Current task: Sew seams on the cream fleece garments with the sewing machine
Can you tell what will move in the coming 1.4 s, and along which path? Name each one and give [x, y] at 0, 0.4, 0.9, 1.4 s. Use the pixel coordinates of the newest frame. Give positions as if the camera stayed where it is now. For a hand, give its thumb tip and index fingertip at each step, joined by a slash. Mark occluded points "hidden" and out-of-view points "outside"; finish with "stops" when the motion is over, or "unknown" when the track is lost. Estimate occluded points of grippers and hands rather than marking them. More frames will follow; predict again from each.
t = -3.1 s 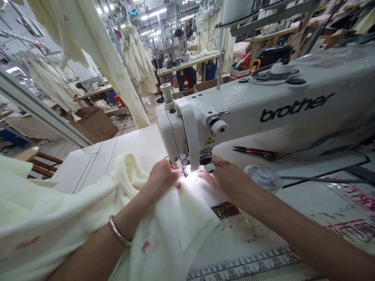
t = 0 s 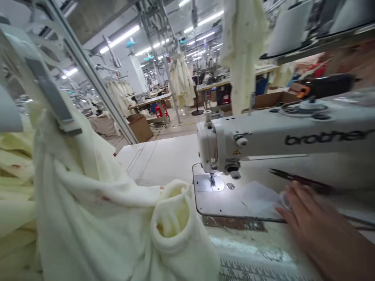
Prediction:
cream fleece garment: [111, 219] [111, 219] [124, 138] [127, 102]
right hand: [280, 208]/[274, 201] [232, 213]/[220, 199] [221, 234]/[201, 220] [189, 209]/[181, 210]

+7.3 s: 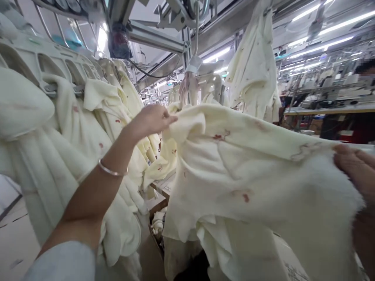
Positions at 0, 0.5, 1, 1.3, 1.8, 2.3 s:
cream fleece garment: [240, 176] [170, 171] [216, 172] [233, 171] [234, 175] [253, 175]
right hand: [331, 153]/[304, 152] [226, 178]/[227, 170] [295, 129]/[310, 145] [287, 108]/[295, 129] [342, 167]/[325, 159] unknown

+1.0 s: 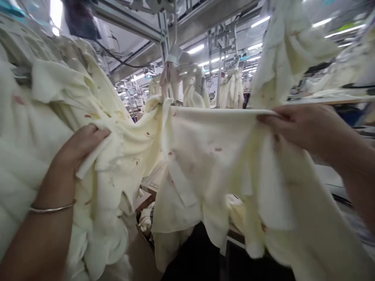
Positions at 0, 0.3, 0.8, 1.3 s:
cream fleece garment: [199, 164] [213, 161] [216, 165] [231, 162]
left hand: [115, 138]/[109, 143] [181, 153]/[175, 142] [251, 106]/[245, 111] [243, 61]/[213, 82]
right hand: [259, 119]/[271, 131] [254, 100]/[260, 118] [293, 147]/[280, 142] unknown

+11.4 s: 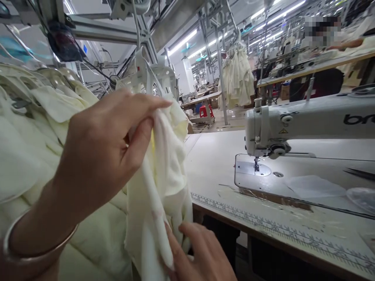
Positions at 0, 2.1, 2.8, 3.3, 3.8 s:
cream fleece garment: [161, 183] [202, 164] [206, 164] [208, 164] [211, 163]
left hand: [152, 117]/[171, 103] [255, 190]/[246, 189] [270, 188]/[254, 183] [273, 185]/[261, 188] [273, 183]/[268, 186]

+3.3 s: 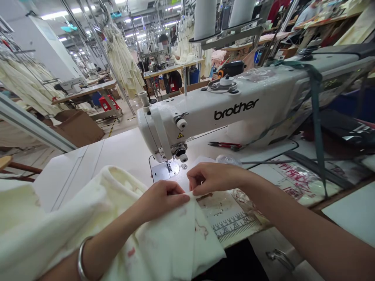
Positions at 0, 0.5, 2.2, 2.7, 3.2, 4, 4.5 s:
cream fleece garment: [114, 222] [117, 217] [109, 214] [105, 215] [105, 207] [106, 199] [101, 204]
left hand: [188, 197]/[181, 203] [188, 195]/[185, 199] [165, 167]/[163, 171] [163, 167]/[162, 170] [163, 167]/[163, 169] [160, 166]/[161, 165] [156, 162]/[158, 163]

